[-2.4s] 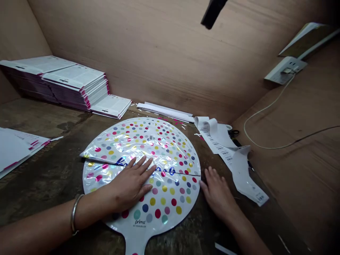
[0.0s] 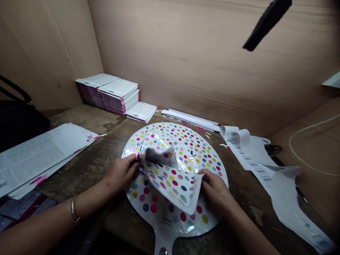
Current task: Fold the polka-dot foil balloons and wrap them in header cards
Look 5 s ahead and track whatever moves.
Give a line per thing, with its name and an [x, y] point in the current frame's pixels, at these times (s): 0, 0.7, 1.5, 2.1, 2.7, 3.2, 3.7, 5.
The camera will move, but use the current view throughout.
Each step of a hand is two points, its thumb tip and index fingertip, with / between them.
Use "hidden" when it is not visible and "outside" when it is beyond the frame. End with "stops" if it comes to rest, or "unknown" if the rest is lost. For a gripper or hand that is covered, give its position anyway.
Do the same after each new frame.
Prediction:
polka-dot foil balloon: [171, 177] [164, 165] [163, 161] [162, 161] [168, 185] [167, 187] [166, 170] [169, 170]
left hand: [138, 164]/[139, 166] [139, 164]/[140, 164] [150, 153]/[148, 143] [156, 141]/[152, 141] [149, 174]/[154, 172] [137, 182]/[144, 185] [143, 172]/[145, 175] [144, 170]/[141, 174]
right hand: [199, 179]/[194, 180] [194, 171]/[198, 180] [168, 181]/[168, 165] [172, 179]/[172, 161] [194, 193]/[186, 183] [197, 209]/[184, 197] [200, 193]/[191, 193] [201, 191]/[195, 194]

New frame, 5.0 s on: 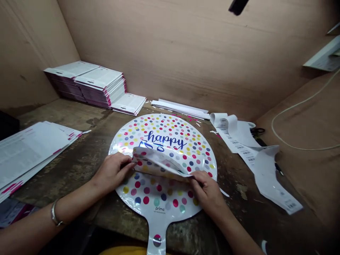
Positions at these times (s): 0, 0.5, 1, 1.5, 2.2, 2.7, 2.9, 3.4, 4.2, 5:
polka-dot foil balloon: [160, 161] [161, 163] [169, 166] [177, 165] [172, 166] [162, 179] [161, 186] [164, 159] [164, 160] [163, 180]
left hand: [134, 164]/[132, 168] [138, 159]/[139, 159] [165, 168]/[167, 151] [164, 167]/[166, 150] [163, 169]/[167, 151] [151, 179]/[158, 179] [149, 184]/[157, 185] [149, 167]/[147, 168] [157, 181]/[166, 165] [151, 171]/[153, 165]
right hand: [192, 177]/[187, 181] [188, 171]/[191, 174] [200, 169]/[200, 170] [207, 184]/[208, 189] [178, 158]/[180, 155] [186, 183]/[173, 159] [177, 190]/[163, 177] [177, 169]/[177, 171] [175, 182]/[165, 162] [170, 177]/[165, 165]

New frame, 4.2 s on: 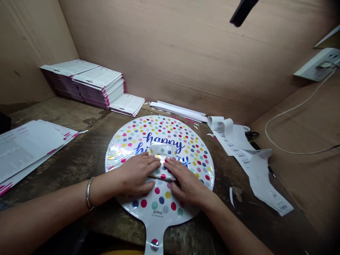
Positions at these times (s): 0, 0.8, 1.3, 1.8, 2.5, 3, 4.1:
polka-dot foil balloon: [162, 161] [161, 182] [163, 180] [186, 171] [169, 176] [196, 172] hidden
white printed header card: [25, 147] [25, 147] [25, 147] [38, 144] [135, 174] [145, 175] [162, 189]
left hand: [154, 183]/[164, 167] [150, 173]/[151, 167] [86, 147]/[80, 127] [35, 161]/[53, 147] [147, 209]/[154, 160] [144, 204]/[155, 156] [147, 209]/[166, 184]
right hand: [172, 185]/[163, 163] [168, 179]/[163, 167] [168, 180]/[169, 166] [186, 178]/[190, 160] [177, 173]/[175, 165] [198, 171]/[196, 163] [181, 187]/[172, 174]

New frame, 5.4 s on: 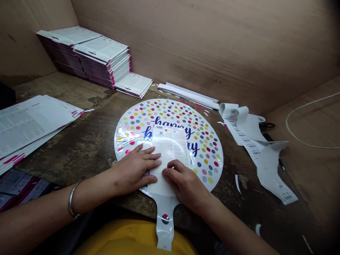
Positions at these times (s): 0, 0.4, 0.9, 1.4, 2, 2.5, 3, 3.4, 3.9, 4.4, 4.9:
white printed header card: [169, 157] [169, 160] [170, 160] [170, 162] [170, 162] [169, 159] [170, 159] [170, 159] [170, 153] [170, 151] [177, 151]
left hand: [156, 179]/[163, 164] [155, 180]/[164, 164] [155, 179]/[164, 164] [154, 176]/[164, 168] [155, 195]/[162, 168] [154, 192]/[162, 168] [154, 195]/[164, 164] [160, 183]/[165, 181] [160, 172]/[159, 172] [157, 169]/[158, 151] [161, 168]/[152, 137]
right hand: [169, 177]/[162, 177] [169, 171]/[165, 173] [164, 173]/[163, 175] [219, 202]/[207, 184] [181, 193]/[182, 169] [185, 179]/[189, 164] [185, 171]/[189, 163] [182, 187]/[183, 173] [179, 177]/[180, 184] [172, 169]/[191, 152] [191, 164]/[187, 162]

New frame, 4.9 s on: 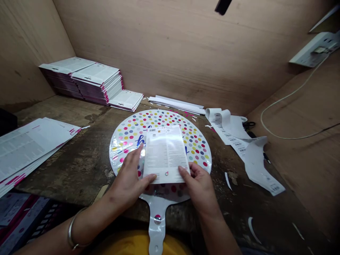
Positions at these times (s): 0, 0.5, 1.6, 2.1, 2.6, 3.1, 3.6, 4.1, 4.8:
polka-dot foil balloon: [140, 145] [140, 145] [140, 145] [140, 145] [140, 145] [163, 147] [162, 149] [163, 147] [162, 142]
white printed header card: [165, 154] [166, 151] [176, 159] [130, 99] [126, 97] stops
left hand: [153, 172]/[143, 145] [166, 167]/[163, 161] [169, 175]/[164, 155] [122, 110]/[132, 106] [140, 128]/[144, 119] [142, 189]/[148, 194] [147, 183]/[152, 189] [156, 167]/[152, 173] [157, 154]/[153, 158]
right hand: [179, 165]/[177, 164] [180, 177]/[178, 162] [192, 169]/[185, 162] [173, 160]/[167, 161] [169, 165]/[164, 162] [174, 171]/[168, 167] [174, 195]/[170, 193] [172, 198]/[166, 177] [172, 184]/[164, 180]

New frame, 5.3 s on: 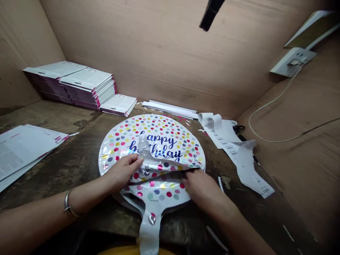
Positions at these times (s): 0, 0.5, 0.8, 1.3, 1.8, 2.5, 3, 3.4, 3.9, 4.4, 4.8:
polka-dot foil balloon: [154, 149] [152, 143] [155, 127] [183, 110] [213, 88] [157, 155] [151, 152] [155, 139] [151, 146] stops
left hand: [146, 158]/[142, 166] [154, 185]/[161, 184] [130, 192]/[142, 179] [149, 153]/[146, 136] [146, 142]/[140, 123] [113, 170]/[122, 172] [110, 164]/[119, 164] [122, 138]/[116, 141] [112, 143]/[108, 148] [112, 140]/[108, 145] [112, 140]/[110, 136]
right hand: [186, 176]/[185, 176] [164, 164]/[158, 165] [182, 128]/[179, 131] [216, 96]/[212, 99] [242, 83]/[238, 96] [193, 190]/[176, 179] [190, 171]/[182, 162] [191, 148]/[191, 154] stops

